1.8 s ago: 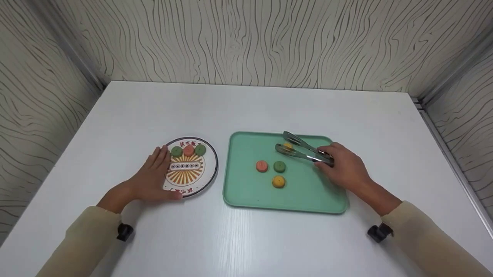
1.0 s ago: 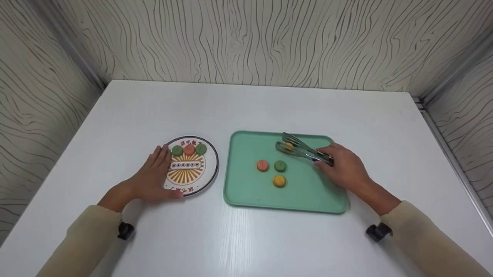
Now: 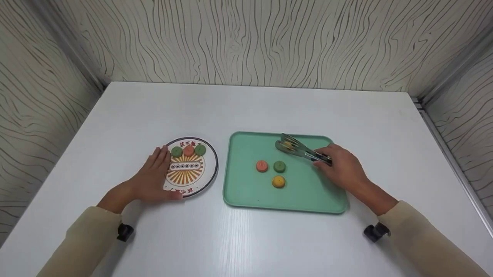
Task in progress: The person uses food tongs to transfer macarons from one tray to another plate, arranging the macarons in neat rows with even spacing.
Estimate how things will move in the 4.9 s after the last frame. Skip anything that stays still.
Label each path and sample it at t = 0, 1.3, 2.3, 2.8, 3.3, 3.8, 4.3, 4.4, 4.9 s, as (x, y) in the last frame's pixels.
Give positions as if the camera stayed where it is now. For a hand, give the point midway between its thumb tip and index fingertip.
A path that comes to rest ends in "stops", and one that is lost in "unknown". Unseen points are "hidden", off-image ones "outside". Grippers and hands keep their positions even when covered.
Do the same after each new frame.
metal food tongs: (303, 150) (298, 149) (296, 148) (294, 148) (289, 155) (284, 156) (274, 155) (272, 155) (259, 156)
yellow macaron: (288, 145) (283, 144) (279, 143) (275, 144) (267, 153) (263, 155) (253, 154) (250, 154) (237, 156)
right hand: (320, 165) (315, 164) (313, 161) (310, 162) (305, 167) (301, 168) (291, 165) (289, 165) (276, 164)

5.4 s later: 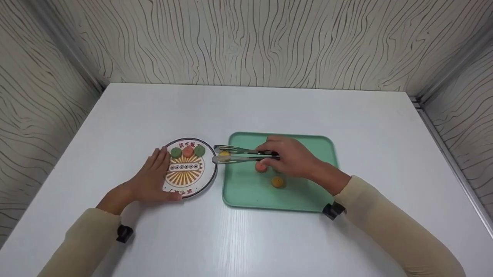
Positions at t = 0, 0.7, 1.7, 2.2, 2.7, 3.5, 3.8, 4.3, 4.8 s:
metal food tongs: (246, 155) (232, 156) (214, 161) (207, 163) (202, 165) (200, 165) (199, 164) (199, 164) (207, 165)
yellow macaron: (224, 155) (212, 157) (194, 163) (189, 164) (183, 167) stops
right hand: (264, 165) (251, 165) (232, 171) (226, 171) (219, 173) (218, 173) (217, 173) (219, 173) (225, 175)

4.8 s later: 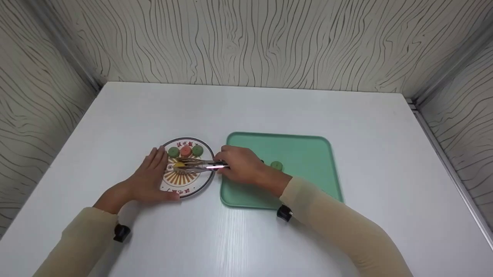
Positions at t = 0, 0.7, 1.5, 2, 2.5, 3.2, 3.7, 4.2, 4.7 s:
metal food tongs: (205, 165) (197, 164) (196, 163) (204, 164) (216, 162) (224, 158) (233, 155) (247, 152) (261, 154)
right hand: (222, 174) (216, 174) (217, 173) (223, 174) (235, 173) (240, 167) (250, 164) (262, 165) (277, 165)

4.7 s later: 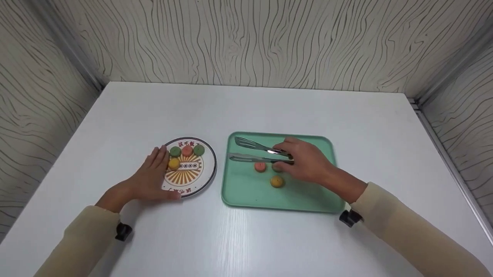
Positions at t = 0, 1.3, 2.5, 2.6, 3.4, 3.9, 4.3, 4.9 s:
metal food tongs: (263, 154) (290, 159) (304, 166) (304, 166) (301, 168) stops
right hand: (278, 165) (305, 171) (318, 179) (318, 179) (315, 180) stops

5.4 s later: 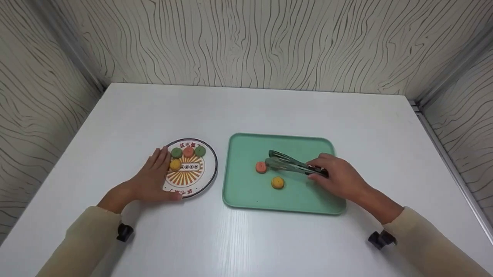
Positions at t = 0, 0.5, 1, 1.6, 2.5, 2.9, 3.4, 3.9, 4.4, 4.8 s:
metal food tongs: (297, 165) (293, 162) (289, 160) (273, 160) (250, 160) (242, 159) (229, 161) (218, 164) (212, 165) (211, 165)
green macaron: (277, 162) (273, 159) (269, 156) (253, 158) (230, 158) (222, 158) (210, 161) (199, 163) (195, 165) (194, 165)
right hand: (313, 179) (309, 176) (305, 173) (290, 173) (268, 174) (260, 171) (247, 173) (236, 176) (232, 176) (231, 176)

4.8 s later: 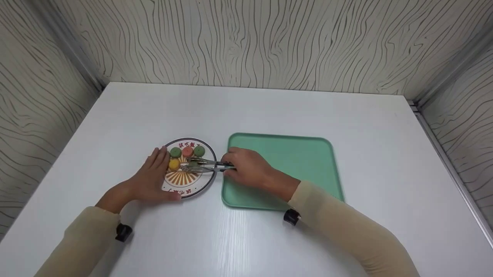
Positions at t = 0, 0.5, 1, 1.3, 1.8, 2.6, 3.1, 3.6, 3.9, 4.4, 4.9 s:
metal food tongs: (210, 165) (210, 165) (217, 165) (216, 165) (209, 163) (215, 164) (222, 163) (236, 161) (246, 159) (263, 161) (281, 165)
right hand: (230, 175) (231, 176) (236, 177) (235, 177) (230, 175) (234, 175) (240, 174) (255, 172) (263, 170) (279, 173) (295, 176)

